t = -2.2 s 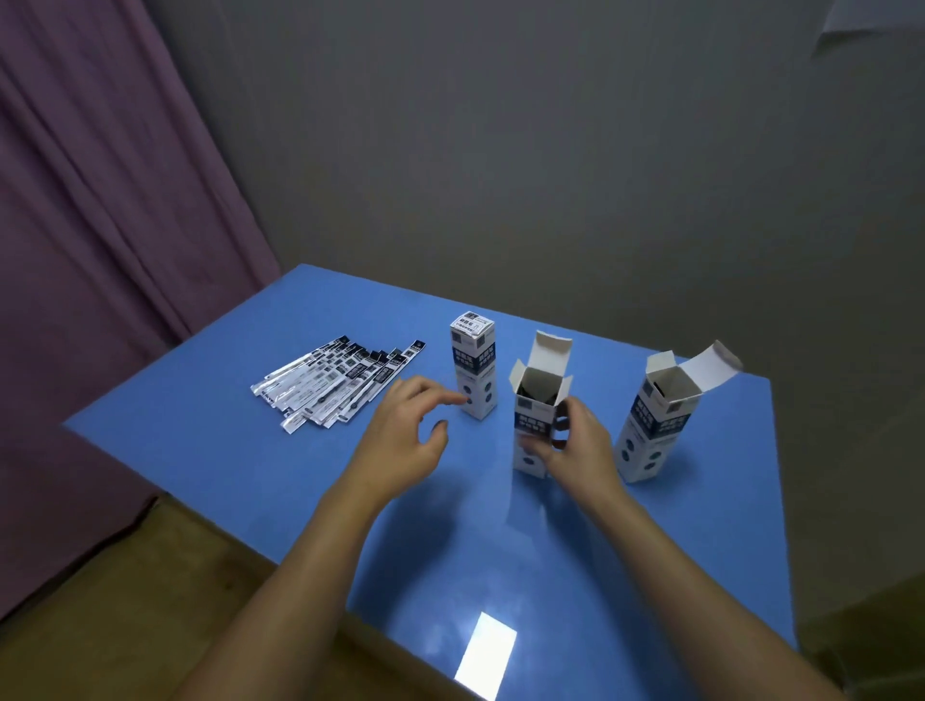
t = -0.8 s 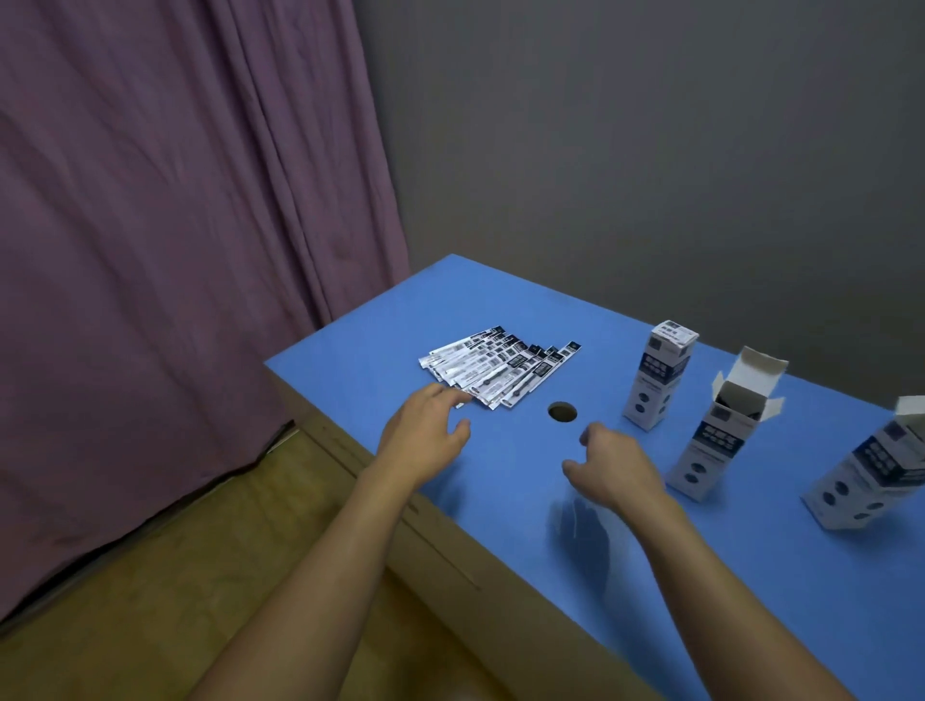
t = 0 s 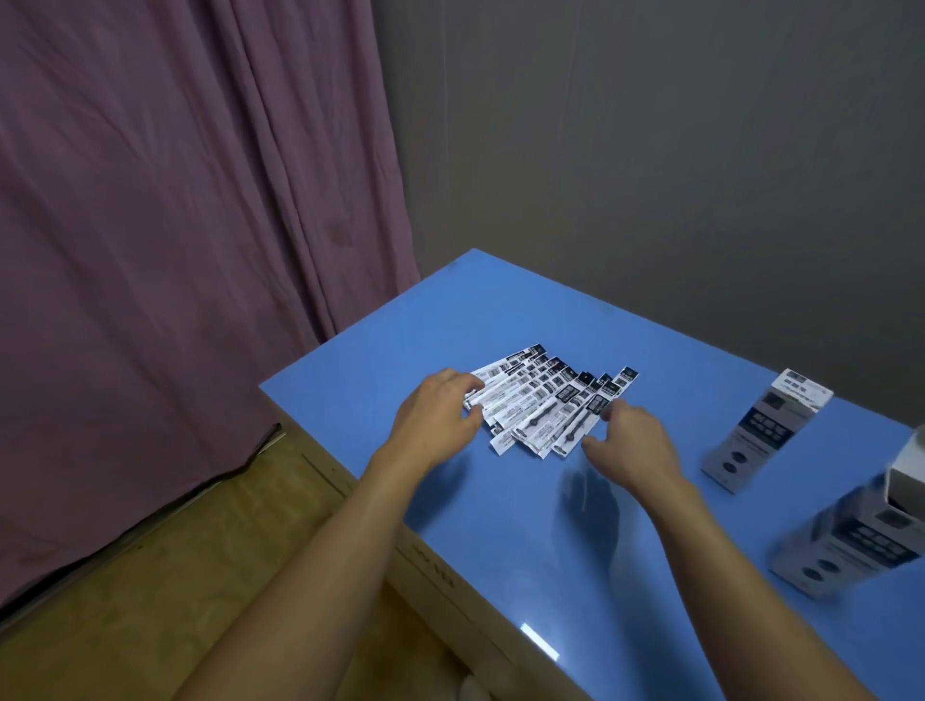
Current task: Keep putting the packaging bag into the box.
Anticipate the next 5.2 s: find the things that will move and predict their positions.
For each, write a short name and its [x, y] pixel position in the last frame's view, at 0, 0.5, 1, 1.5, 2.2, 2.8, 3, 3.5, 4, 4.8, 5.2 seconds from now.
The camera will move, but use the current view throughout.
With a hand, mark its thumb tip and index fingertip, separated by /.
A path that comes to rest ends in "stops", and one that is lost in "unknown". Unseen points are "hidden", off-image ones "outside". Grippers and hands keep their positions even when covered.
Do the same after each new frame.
bunch of black and white refill packets: hidden hidden [545, 372] [538, 373] [539, 375] [558, 367] [576, 388] [639, 443] [712, 522] [744, 539] [746, 521]
left hand: [475, 403]/[480, 383] [501, 370]/[504, 358] [544, 403]/[528, 388] [510, 397]/[515, 393] [514, 395]/[528, 389] [535, 376]/[541, 368] [552, 396]/[560, 388] [612, 452]/[616, 447] [682, 536]/[688, 532] [732, 550]/[736, 540] [737, 535]/[745, 529]
right hand: [596, 436]/[607, 420] [601, 402]/[613, 391] [600, 397]/[615, 385] [592, 401]/[604, 390] [588, 406]/[600, 394] [594, 430]/[614, 418] [604, 461]/[624, 452] [663, 540]/[697, 522] [779, 657]/[809, 621] [857, 629]/[867, 596] [872, 626]/[881, 606]

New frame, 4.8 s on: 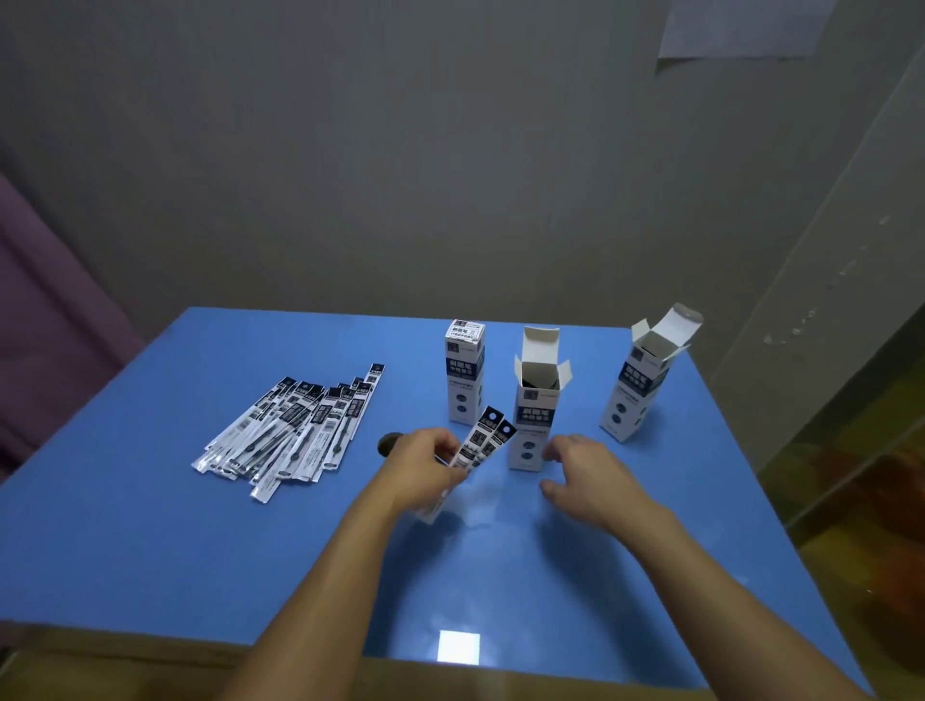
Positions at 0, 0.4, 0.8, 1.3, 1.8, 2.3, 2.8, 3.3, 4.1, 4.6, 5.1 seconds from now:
open white and navy carton: [535, 413] [535, 413] [532, 415] [526, 416] [528, 413] [515, 422] [491, 422] [506, 412] stops
bunch of black and white refill packets: [467, 458] [464, 444] [454, 397] [481, 325] [521, 335] [509, 395] [509, 395] [509, 395] [509, 395] [509, 395] hidden
left hand: [462, 471]/[461, 462] [463, 457]/[463, 450] [461, 417]/[460, 404] [500, 349]/[494, 321] [533, 356]/[525, 327] [493, 406]/[519, 373] [403, 435]/[441, 373] [386, 473]/[418, 410] [330, 555]/[319, 532] [207, 584]/[182, 570] [143, 530]/[141, 512]
right hand: [544, 477]/[547, 451] [559, 469]/[563, 453] [531, 439]/[545, 392] [524, 438]/[521, 394] [529, 436]/[520, 393] [516, 448]/[506, 406] [489, 448]/[488, 412] [501, 448]/[514, 416] [473, 510]/[459, 481] [343, 503]/[339, 477] [305, 475]/[304, 458]

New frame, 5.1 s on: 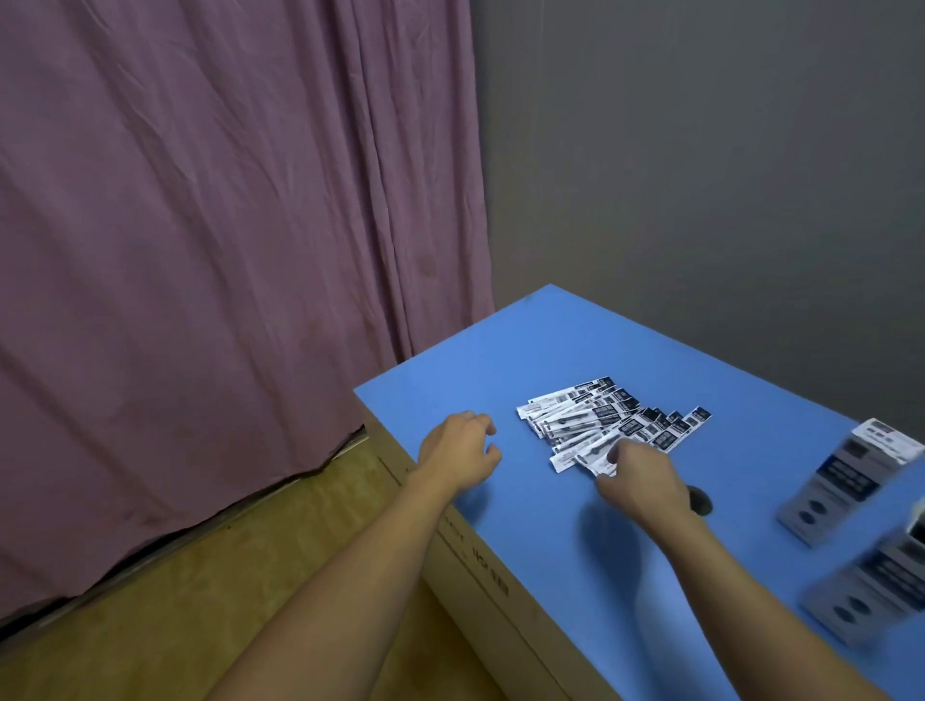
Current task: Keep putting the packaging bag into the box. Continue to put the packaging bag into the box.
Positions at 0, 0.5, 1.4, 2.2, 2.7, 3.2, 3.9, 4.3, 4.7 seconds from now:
open white and navy carton: [879, 582] [879, 582] [879, 582] [879, 582] [879, 582] [879, 582] [879, 582] [879, 582] [897, 576]
bunch of black and white refill packets: hidden [594, 411] [591, 410] [593, 391] [645, 426] [704, 480] [720, 510] [744, 497] [748, 484]
left hand: [492, 440]/[491, 426] [572, 406]/[564, 394] [570, 421]/[570, 419] [580, 397]/[587, 391] [624, 431]/[630, 419] [686, 491]/[693, 479] [714, 532]/[723, 524] [753, 523]/[750, 510] [764, 519]/[763, 505]
right hand: [612, 476]/[614, 460] [649, 437]/[655, 430] [643, 443]/[648, 437] [633, 444]/[643, 433] [670, 518]/[693, 505] [771, 641]/[793, 619] outside outside [875, 603]/outside

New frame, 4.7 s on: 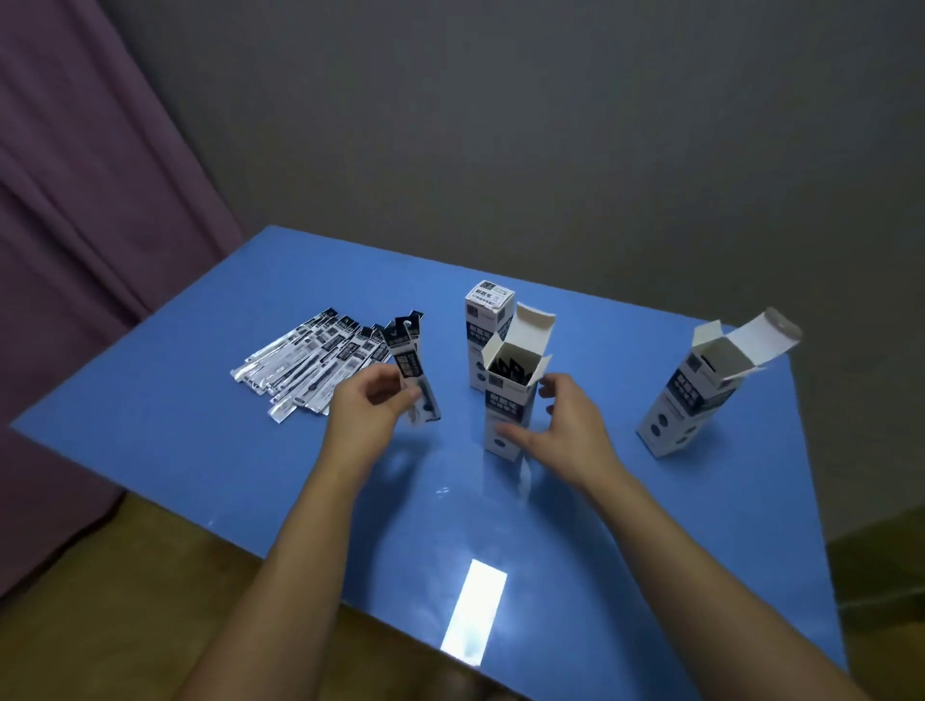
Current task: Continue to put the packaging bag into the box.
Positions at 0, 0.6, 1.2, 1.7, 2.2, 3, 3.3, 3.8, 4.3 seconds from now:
open white and navy carton: [510, 400] [542, 409] [528, 419] [546, 421] [542, 426] [550, 408] stops
bunch of black and white refill packets: [412, 369] [444, 319] [505, 338] [532, 381] [537, 409] [576, 360] [576, 360] [576, 360] hidden
left hand: [416, 396]/[412, 384] [494, 362]/[495, 342] [538, 379]/[562, 359] [556, 396]/[552, 373] [564, 411]/[569, 384] [423, 471]/[427, 444] [353, 494]/[360, 479] [201, 509]/[211, 491] [169, 459]/[183, 442]
right hand: [497, 427]/[541, 380] [539, 436]/[546, 392] [527, 452]/[531, 405] [548, 449]/[547, 400] [544, 458]/[545, 409] [572, 439]/[606, 435] [560, 514]/[572, 512] [368, 467]/[386, 427] [291, 439]/[311, 410]

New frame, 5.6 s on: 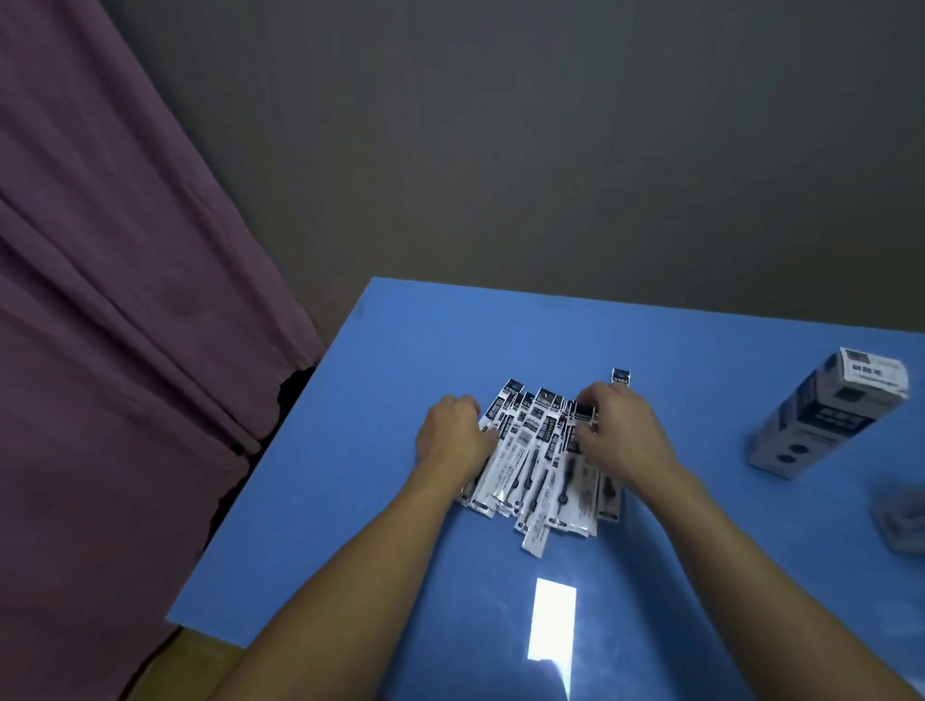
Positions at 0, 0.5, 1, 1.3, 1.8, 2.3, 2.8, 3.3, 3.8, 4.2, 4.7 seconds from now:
bunch of black and white refill packets: [491, 423] [463, 427] [442, 424] [470, 403] [585, 469] [662, 491] [594, 487] [683, 500] [900, 524] outside outside
single black and white refill packet: hidden hidden hidden [471, 417] [578, 473] [626, 483] [571, 529] stops
left hand: [489, 426]/[475, 411] [443, 436]/[448, 433] [435, 419]/[439, 414] [474, 405]/[468, 389] [585, 480]/[587, 457] [666, 510]/[660, 486] [594, 507]/[578, 490] [685, 511]/[672, 514] [894, 536]/[896, 542] outside outside
right hand: [585, 416]/[582, 396] [567, 417]/[563, 393] [560, 421]/[556, 397] [560, 434]/[562, 411] [678, 556]/[690, 519] [841, 652]/[855, 613] [832, 647]/[825, 601] [881, 657]/[872, 608] outside outside outside

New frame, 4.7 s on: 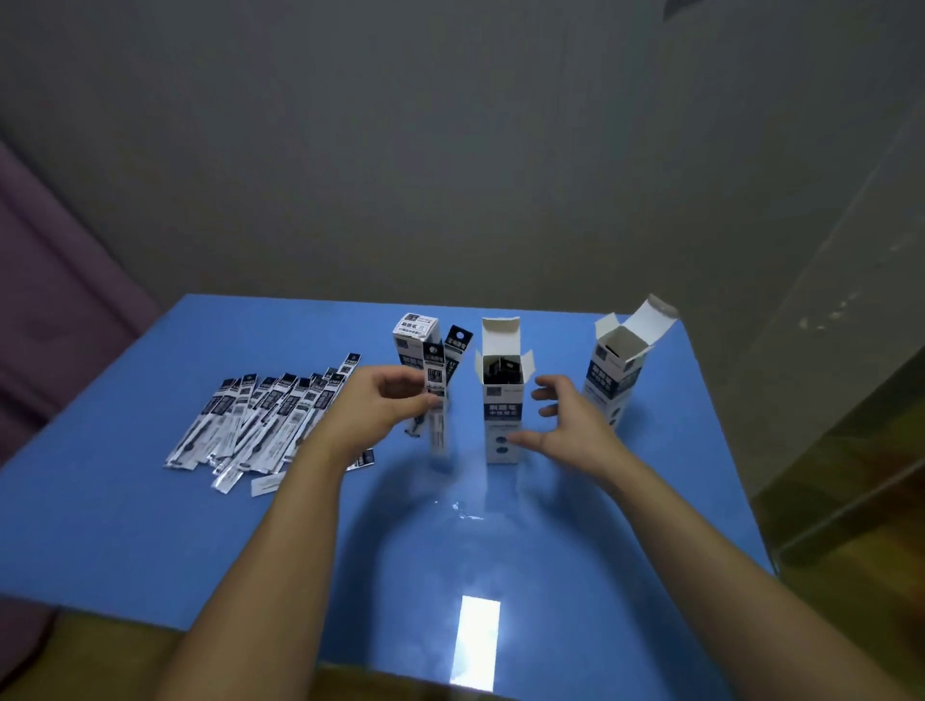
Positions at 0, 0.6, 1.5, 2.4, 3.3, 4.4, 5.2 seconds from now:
open white and navy carton: [503, 408] [494, 416] [458, 420] [497, 420] [465, 433] [496, 384] [496, 384]
bunch of black and white refill packets: [438, 390] [440, 284] [451, 353] [477, 377] [450, 395] [495, 348] [495, 348]
left hand: [436, 403]/[436, 389] [454, 312]/[441, 295] [441, 379]/[438, 377] [500, 384]/[498, 383] [460, 389]/[456, 385] [367, 463]/[370, 444] [144, 581]/[138, 553]
right hand: [505, 433]/[536, 378] [486, 436]/[498, 397] [446, 435]/[459, 399] [495, 436]/[498, 398] [462, 452]/[470, 415] [521, 434]/[543, 423] [328, 470]/[331, 450]

